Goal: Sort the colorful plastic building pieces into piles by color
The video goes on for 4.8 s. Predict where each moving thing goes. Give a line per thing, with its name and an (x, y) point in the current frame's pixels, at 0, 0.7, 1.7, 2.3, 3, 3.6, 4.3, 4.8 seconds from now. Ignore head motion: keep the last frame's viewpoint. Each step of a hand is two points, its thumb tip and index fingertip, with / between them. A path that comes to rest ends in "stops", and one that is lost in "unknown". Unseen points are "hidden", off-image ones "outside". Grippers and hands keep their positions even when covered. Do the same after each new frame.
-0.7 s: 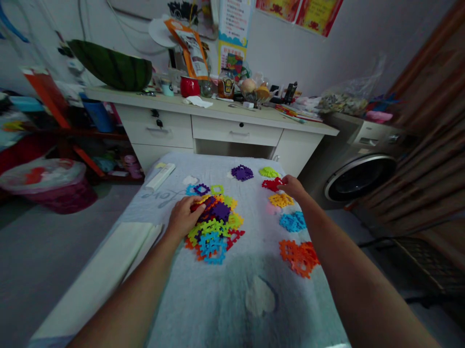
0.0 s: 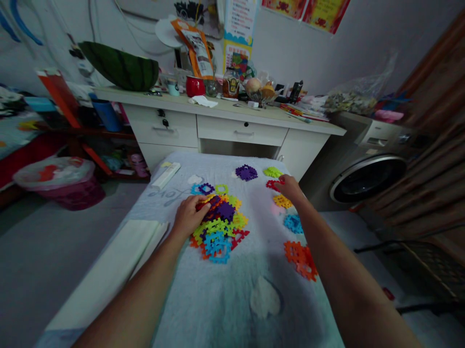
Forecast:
lime green ring piece: (239, 220) (239, 222) (261, 190) (280, 175) hidden hidden hidden hidden
right hand: (275, 185)/(278, 183) (246, 228)/(241, 221) (265, 195)/(267, 192) (284, 175)/(287, 178) unknown

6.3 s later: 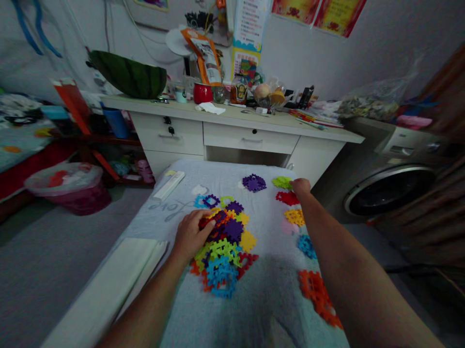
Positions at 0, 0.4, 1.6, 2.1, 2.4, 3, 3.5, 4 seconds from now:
purple gear piece: (235, 207) (235, 207) (243, 204) (255, 185) (257, 184) hidden hidden hidden
right hand: (292, 184)/(292, 184) (266, 187)/(264, 184) (244, 211)/(245, 203) (254, 193)/(258, 190) (261, 187)/(264, 187) (238, 203)/(231, 198) (234, 207)/(232, 199) (229, 204)/(233, 200)

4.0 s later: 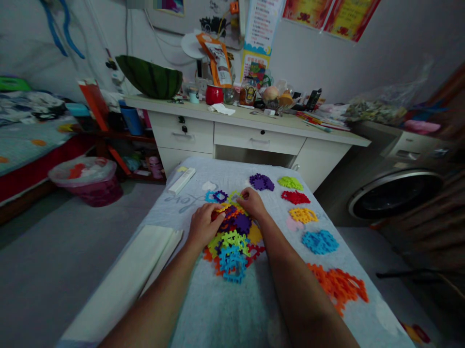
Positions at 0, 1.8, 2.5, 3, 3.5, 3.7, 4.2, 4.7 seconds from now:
lime green square frame piece: (235, 196) (286, 179) hidden hidden hidden hidden hidden hidden
solid purple square piece: (243, 223) (243, 223) (243, 223) (246, 218) (256, 196) (256, 187) (253, 183) hidden
right hand: (238, 200)/(241, 197) (290, 182)/(288, 180) (254, 205)/(253, 203) (247, 228)/(244, 210) (257, 204)/(258, 195) (256, 194)/(256, 186) (255, 190)/(251, 181) (247, 212)/(246, 210)

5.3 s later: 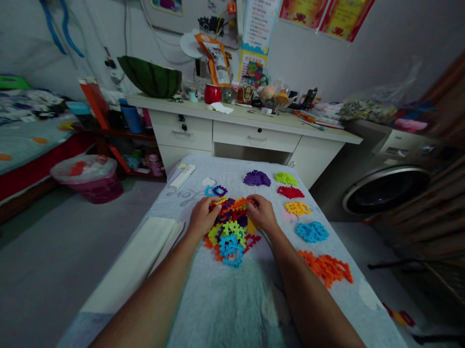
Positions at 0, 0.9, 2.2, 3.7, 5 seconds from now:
orange plastic piece: (240, 204) (251, 207) (324, 267) hidden hidden
dark purple plastic piece: hidden (241, 220) (241, 220) (241, 220) (253, 180)
right hand: (249, 204)/(245, 202) (252, 213)/(251, 203) (324, 261)/(330, 261) (250, 216)/(243, 215) (262, 199)/(258, 195)

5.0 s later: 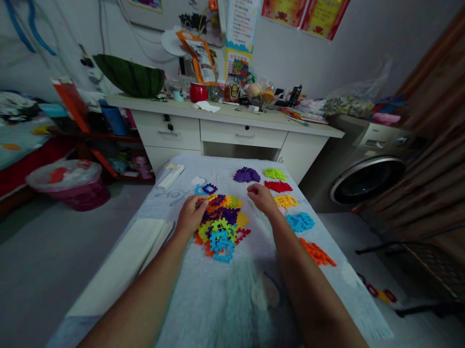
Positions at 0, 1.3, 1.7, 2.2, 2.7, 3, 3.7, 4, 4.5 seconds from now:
lime green plastic piece: (235, 202) (241, 193) (268, 173) (275, 174) (267, 172) hidden hidden hidden hidden
white remote control: (173, 176) (175, 173) (176, 176) (181, 176) (184, 177) (185, 183) (193, 180) (185, 183) (177, 184)
left hand: (207, 202)/(208, 200) (178, 183)/(176, 174) (179, 183)/(173, 176) (180, 182)/(176, 171) (188, 177)/(187, 177) (190, 179)/(188, 180) (195, 178)/(195, 179) (188, 177)/(189, 179) (180, 181)/(182, 181)
right hand: (252, 194)/(248, 190) (242, 197)/(245, 193) (264, 179)/(268, 178) (279, 172)/(282, 172) (266, 174)/(267, 169) (248, 190)/(248, 185) (239, 196)/(239, 192) (238, 201)/(237, 197) (240, 205)/(239, 200)

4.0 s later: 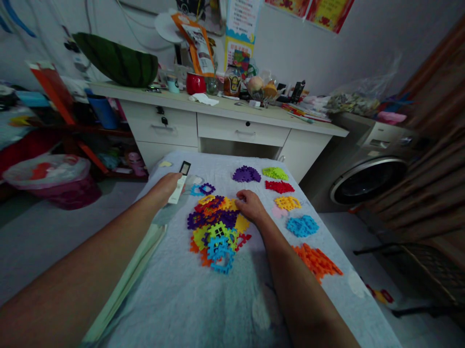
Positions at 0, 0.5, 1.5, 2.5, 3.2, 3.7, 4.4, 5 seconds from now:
white remote control: (179, 183) (171, 183) (182, 184) (182, 173) (171, 176) (167, 176) (162, 183) (162, 183)
yellow plastic piece: (230, 204) (232, 204) (231, 203) (286, 200) stops
purple ring piece: (206, 189) (206, 189) (206, 189) (206, 189) (206, 189) (206, 189) (206, 189) (229, 196)
light blue plastic piece: (196, 190) (196, 190) (196, 190) (196, 190) (196, 190) (196, 190) (199, 192) (203, 200)
left hand: (182, 176)/(184, 179) (174, 181)/(176, 180) (186, 180)/(186, 183) (183, 171)/(185, 170) (170, 177)/(172, 175) (169, 182)/(160, 174) (198, 187)/(199, 180) (211, 198)/(212, 198)
right hand: (237, 203)/(236, 198) (239, 207)/(238, 201) (238, 207)/(238, 201) (293, 198)/(292, 196) (298, 198)/(295, 194) (293, 199)/(289, 193) (216, 205)/(216, 196) (233, 200)/(233, 193)

